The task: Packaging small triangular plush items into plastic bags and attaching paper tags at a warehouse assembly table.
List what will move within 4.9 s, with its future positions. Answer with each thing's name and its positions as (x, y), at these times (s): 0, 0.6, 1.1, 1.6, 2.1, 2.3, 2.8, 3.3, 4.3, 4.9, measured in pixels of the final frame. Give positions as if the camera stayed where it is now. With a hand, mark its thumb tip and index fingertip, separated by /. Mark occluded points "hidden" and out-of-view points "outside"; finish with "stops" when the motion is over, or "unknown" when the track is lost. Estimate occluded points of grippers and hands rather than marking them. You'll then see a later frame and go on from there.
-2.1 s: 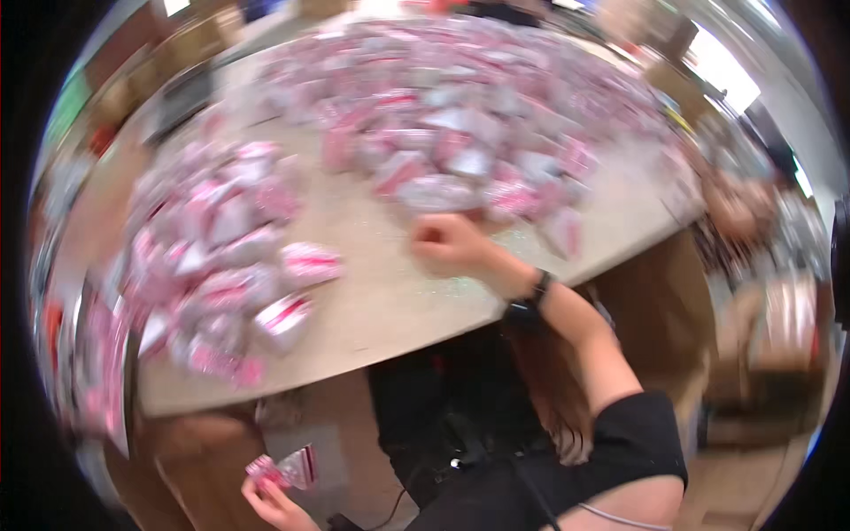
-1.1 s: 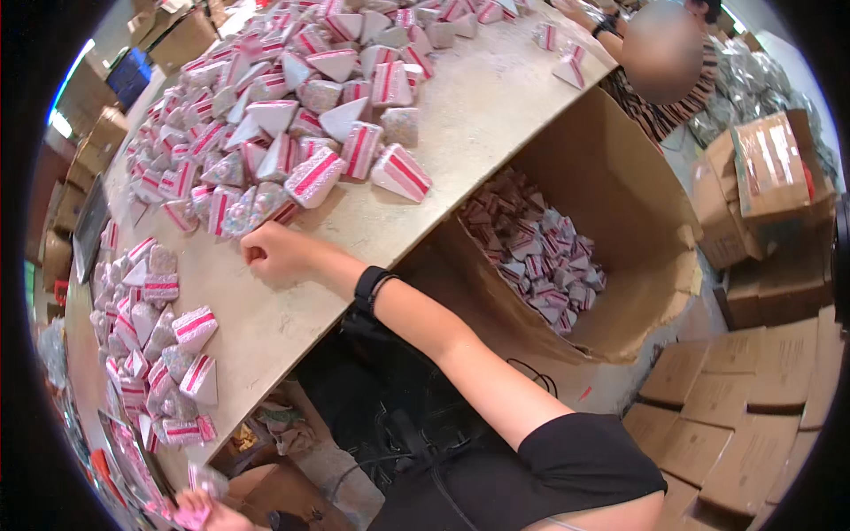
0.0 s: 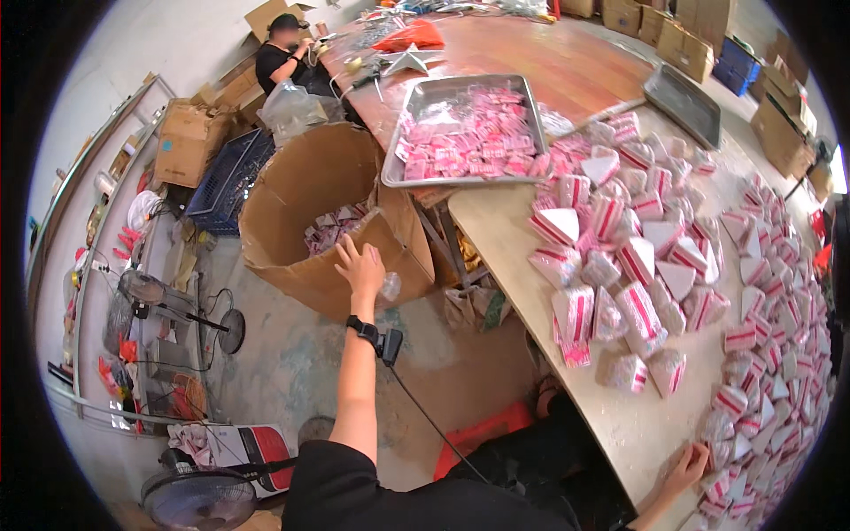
cake slice ornament with pink tag: (389, 285) (379, 282) (387, 331) (428, 465) hidden hidden hidden hidden hidden hidden
large rounded open cardboard box: (329, 219) (331, 222) (331, 242) (368, 340) (376, 358) stops
sprinkled cake slice ornament: (627, 373) (627, 373) (627, 373) (627, 373) (627, 373) (627, 373) (655, 412) (701, 392) (684, 423) (684, 423)
left hand: (373, 249)/(366, 247) (379, 252)/(369, 255) (377, 304)/(365, 310) (394, 434)/(394, 441) (414, 391)/(412, 370) (538, 415)/(551, 384) (630, 417)/(661, 393) (693, 410)/(704, 376) (574, 217)/(567, 182) (478, 192)/(484, 173)
right hand: (692, 448)/(693, 447) (692, 451)/(693, 450) (689, 444)/(689, 444) (684, 440)/(684, 441) (685, 438)/(685, 439) (689, 438)/(689, 439) (700, 447)/(699, 444) (691, 431)/(694, 428) (671, 440)/(674, 440) (671, 444)/(671, 446)

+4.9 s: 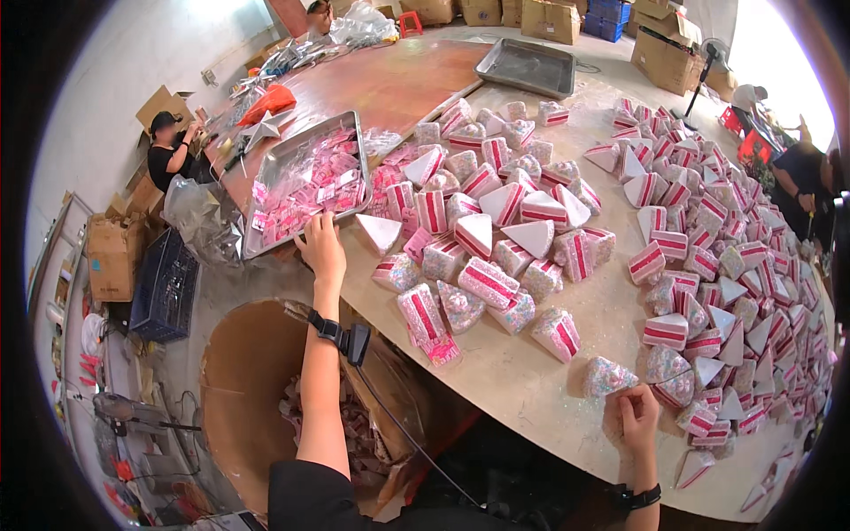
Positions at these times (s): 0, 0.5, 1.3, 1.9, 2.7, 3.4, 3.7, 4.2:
metal tray of pink tags: (308, 183) (332, 206) stops
bunch of pink paper tags: hidden hidden (354, 189) (398, 160) (643, 435) stops
left hand: (333, 232)/(331, 213) (371, 207)/(359, 193) (371, 210)/(355, 189) (365, 136)/(380, 136) (542, 499)/(565, 489) (475, 521)/(490, 511) (494, 529)/(492, 525) (507, 493)/(525, 497)
right hand: (623, 398)/(624, 400) (629, 394)/(629, 395) (638, 387)/(638, 386) (639, 386)/(639, 383) outside outside outside outside

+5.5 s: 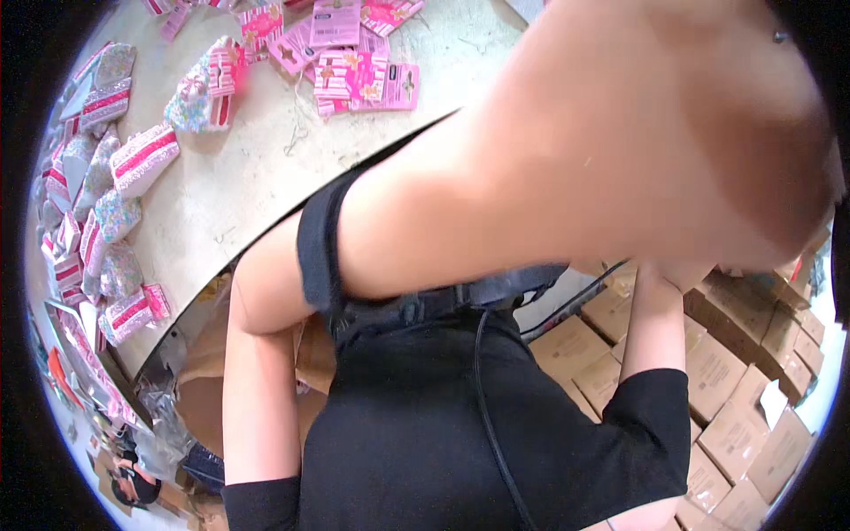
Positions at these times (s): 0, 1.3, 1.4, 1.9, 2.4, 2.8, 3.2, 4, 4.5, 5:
sprinkled cake slice ornament: (203, 90) (203, 90) (203, 90) (203, 90) (203, 90) (203, 90) (203, 90) (203, 90) (283, 3) hidden
left hand: (754, 162)/(761, 148) (171, 357)/(141, 355) (222, 308)/(192, 297) (473, 303)/(475, 274) (334, 385)/(316, 365) (389, 390)/(372, 361) (400, 431)/(397, 409) (268, 305)/(242, 264) (297, 27)/outside outside

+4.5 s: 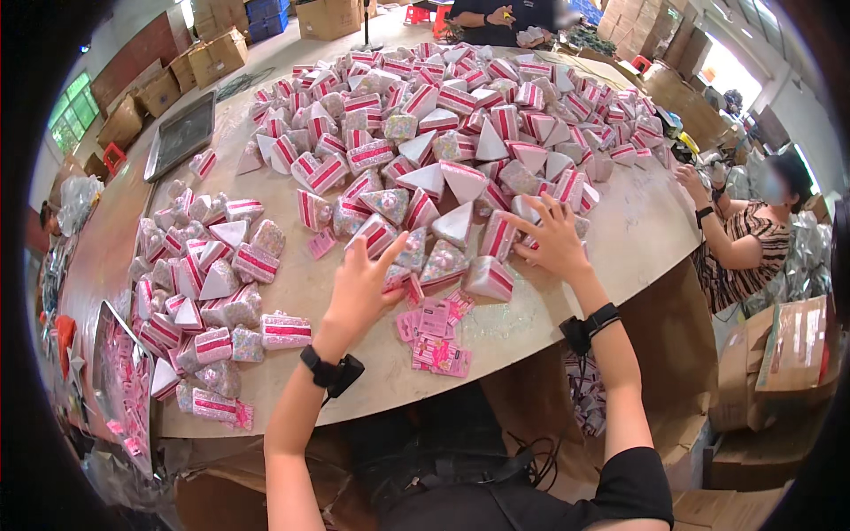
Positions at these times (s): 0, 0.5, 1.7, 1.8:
bunch of cake slice ornaments: (538, 212) (590, 179) (601, 190) (605, 191)
left hand: (398, 294)/(403, 236) (457, 237)/(455, 199) unknown
right hand: (520, 246)/(505, 214) (569, 204)/(559, 174) (594, 213)/(593, 196) (620, 204)/(617, 185)

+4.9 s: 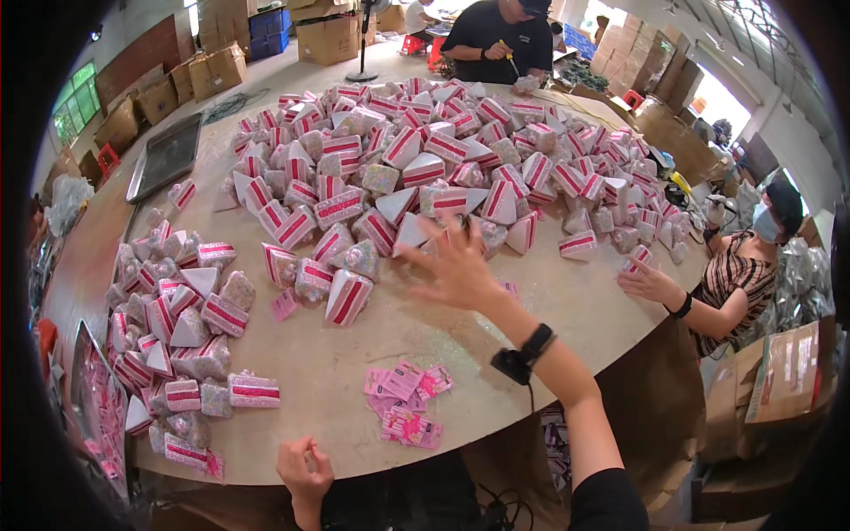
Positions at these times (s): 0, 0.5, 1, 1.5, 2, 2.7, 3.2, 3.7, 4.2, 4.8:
pink-striped cake slice ornament: (348, 296) (348, 296) (348, 296) (348, 296) (337, 301) (384, 254) (384, 254) (384, 254) hidden hidden
pink-striped cake slice ornament: (280, 264) (280, 264) (280, 264) (280, 264) (280, 264) (280, 264) (280, 264) (290, 224) hidden hidden
bunch of cake slice ornaments: (458, 228) (549, 212) (595, 218) (580, 227) (580, 227) (592, 227) (524, 219) (524, 219) (492, 201) (565, 211)
right hand: (419, 278)/(412, 238) (519, 240)/(516, 230) (574, 247)/(572, 226) (602, 288)/(615, 265) (292, 306)/(274, 272) (561, 251)/(558, 232) (484, 238)/(486, 200) (283, 269)/(276, 248) (440, 233)/(434, 222) (515, 236)/(511, 218)

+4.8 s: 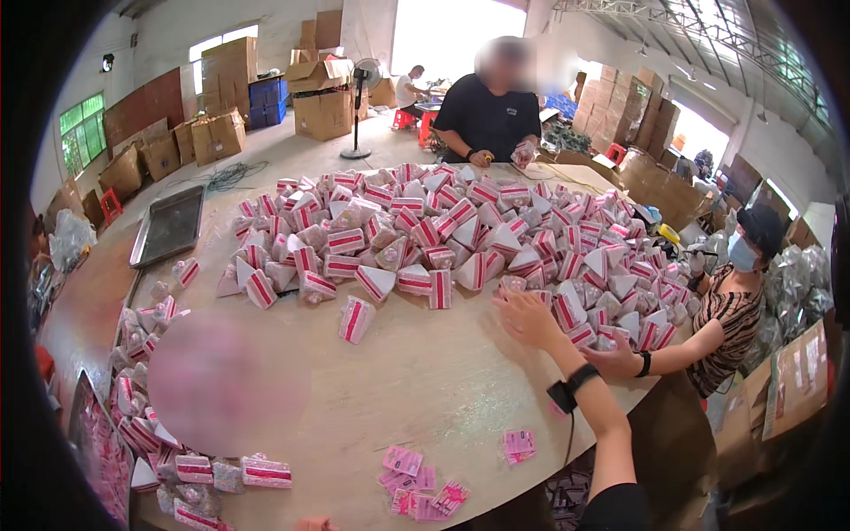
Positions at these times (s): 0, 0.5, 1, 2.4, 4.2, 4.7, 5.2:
bunch of cake slice ornaments: (551, 299) (531, 284) stops
pink paper tag: (518, 445) (483, 450) (360, 421) (349, 447) (356, 415) (348, 421) (397, 351)
left hand: (327, 525)/(327, 525) (342, 525)/(340, 519) (323, 467)/(332, 458) (326, 423)/(317, 411) unknown
right hand: (506, 322)/(501, 305) (485, 459)/(497, 424) (363, 407)/(361, 404) (365, 414)/(354, 397) (365, 422)/(362, 424) (354, 431)/(349, 430) (416, 357)/(407, 338)

